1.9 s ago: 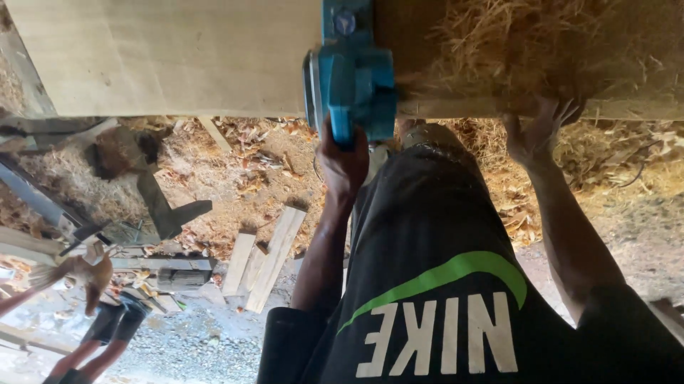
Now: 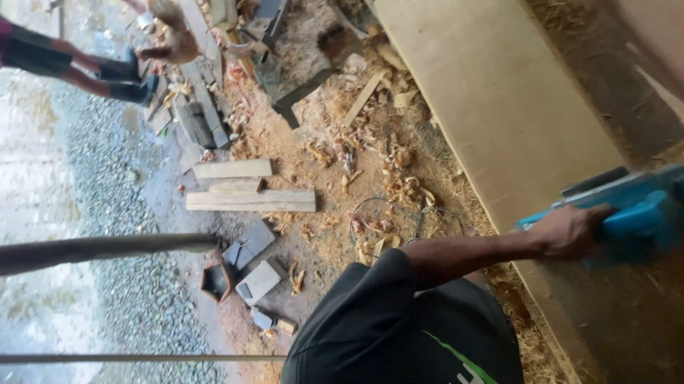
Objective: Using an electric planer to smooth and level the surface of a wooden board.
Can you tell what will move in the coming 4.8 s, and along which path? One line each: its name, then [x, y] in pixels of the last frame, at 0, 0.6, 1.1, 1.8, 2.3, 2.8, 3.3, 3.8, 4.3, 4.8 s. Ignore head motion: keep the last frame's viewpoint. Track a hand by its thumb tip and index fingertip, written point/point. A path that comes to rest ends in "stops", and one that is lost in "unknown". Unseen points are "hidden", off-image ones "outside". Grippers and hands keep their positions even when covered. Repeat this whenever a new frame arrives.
teal electric planer: [631, 219] [552, 236] [593, 216] [593, 224] [631, 227] [523, 255] [640, 226] [549, 250] [640, 224] [516, 258]
left hand: [602, 250]/[609, 221] [511, 259]/[519, 251] [561, 234]/[562, 220] [558, 234]/[557, 225] [604, 220]/[608, 217] [488, 268]/[482, 274] [623, 213]/[603, 224] [514, 256]/[506, 262] [635, 210]/[609, 220] [481, 272]/[470, 277]

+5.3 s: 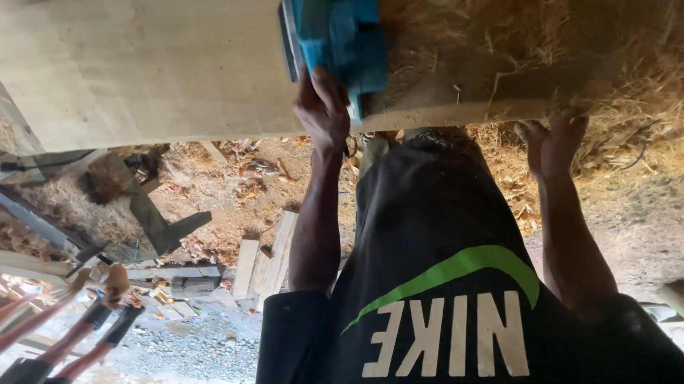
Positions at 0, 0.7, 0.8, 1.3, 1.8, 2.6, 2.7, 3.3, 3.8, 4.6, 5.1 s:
teal electric planer: [338, 37] [346, 147] [346, 142] [339, 17] [341, 97] [334, 24] outside outside outside [312, 60] [328, 116]
left hand: [316, 74]/[334, 74] [340, 203]/[352, 200] [338, 198]/[351, 192] [310, 40]/[332, 49] [329, 147]/[341, 135] [309, 62]/[331, 67] [301, 19]/[325, 34] [305, 3]/[325, 19] outside [316, 90]/[312, 47] [323, 164]/[325, 139]
right hand: [565, 104]/[570, 98] [577, 107]/[575, 93] [565, 100]/[574, 94] [535, 114]/[565, 104] [556, 100]/[569, 95] [560, 113]/[540, 115] [523, 120]/[520, 120] outside outside [453, 29]/[458, 2] [560, 89]/[572, 77]

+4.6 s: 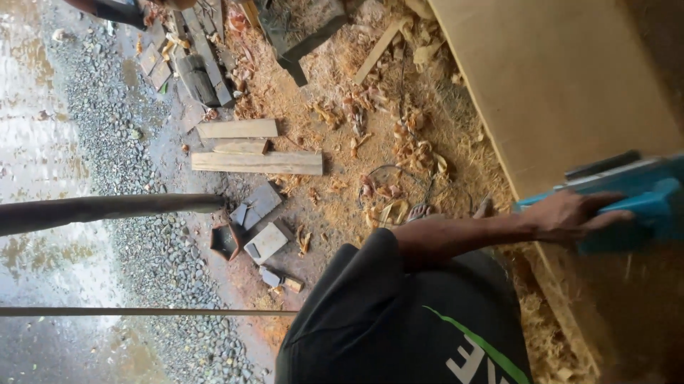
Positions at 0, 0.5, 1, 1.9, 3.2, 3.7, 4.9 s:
teal electric planer: [631, 205] [585, 231] outside [677, 231] outside [644, 235] [652, 229]
left hand: [618, 219]/[626, 195] [543, 241]/[548, 228] outside [641, 228]/[617, 232] [658, 223]/[629, 229] [609, 235]/[582, 240] [624, 228]/[608, 230]
right hand: [632, 294]/[660, 293] outside outside outside outside outside outside

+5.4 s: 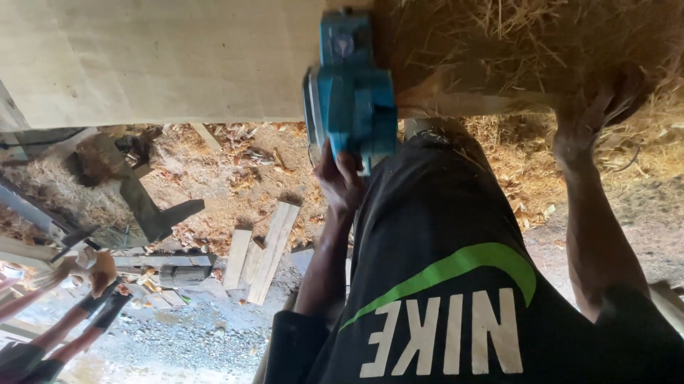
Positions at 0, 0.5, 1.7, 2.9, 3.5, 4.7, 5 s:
teal electric planer: [351, 94] outside outside [344, 42] [341, 83] [347, 108] [351, 24]
left hand: [340, 153]/[354, 151] outside/[339, 11] outside/[324, 7] [327, 77]/[340, 62] [329, 138]/[338, 115] [340, 167]/[353, 158] [330, 71]/[346, 69]
right hand: [572, 80]/[593, 64] [569, 94]/[593, 72] outside unknown

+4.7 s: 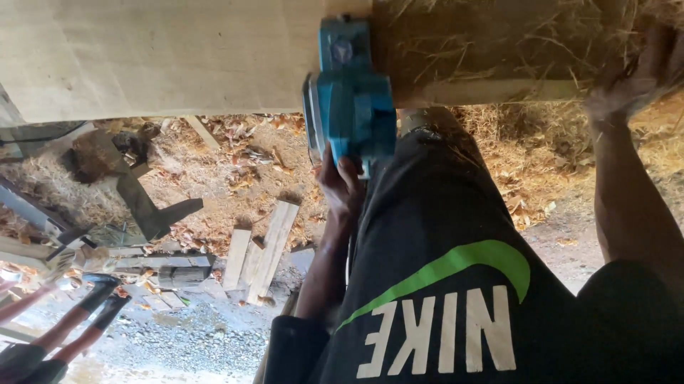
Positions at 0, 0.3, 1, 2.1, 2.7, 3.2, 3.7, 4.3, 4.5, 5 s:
teal electric planer: [348, 98] [352, 12] [354, 98] [348, 59] [346, 32] [343, 14] [348, 111] [343, 46] [347, 108] [346, 30]
left hand: [342, 157]/[354, 150] [331, 59]/[347, 58] [341, 157]/[352, 152] [335, 112]/[349, 106] [326, 70]/[339, 54] [321, 24]/[342, 32] [340, 178]/[352, 173] [327, 98]/[337, 82] [339, 170]/[351, 168] [329, 71]/[341, 61]
right hand: [631, 46]/[644, 31] [628, 54]/[656, 19] [633, 57]/[647, 16] [635, 54]/[634, 28] [633, 59]/[641, 19] [625, 57]/[659, 13] [631, 59]/[619, 39] [625, 48]/[641, 19] [635, 49]/[644, 13] [623, 61]/[627, 36]

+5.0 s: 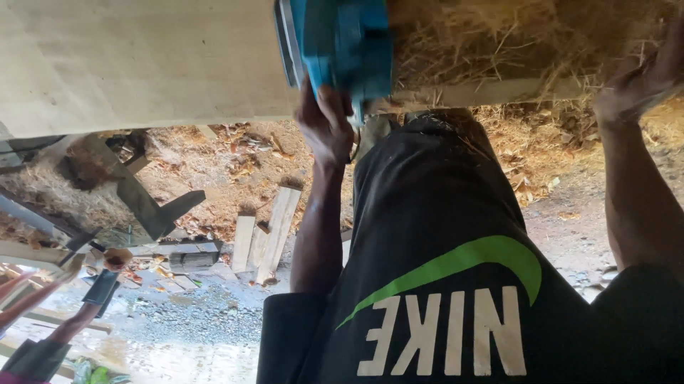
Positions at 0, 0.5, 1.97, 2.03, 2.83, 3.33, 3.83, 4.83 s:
teal electric planer: [337, 41] outside outside outside [394, 34] [390, 56] outside [384, 77]
left hand: [321, 88]/[333, 71] outside [371, 21]/[371, 50] outside/[375, 12] [364, 103]/[385, 117] [366, 125]/[387, 135] [354, 24]/[381, 46] [372, 143]/[384, 130]
right hand: [639, 58]/[645, 25] [529, 73]/[557, 30] unknown

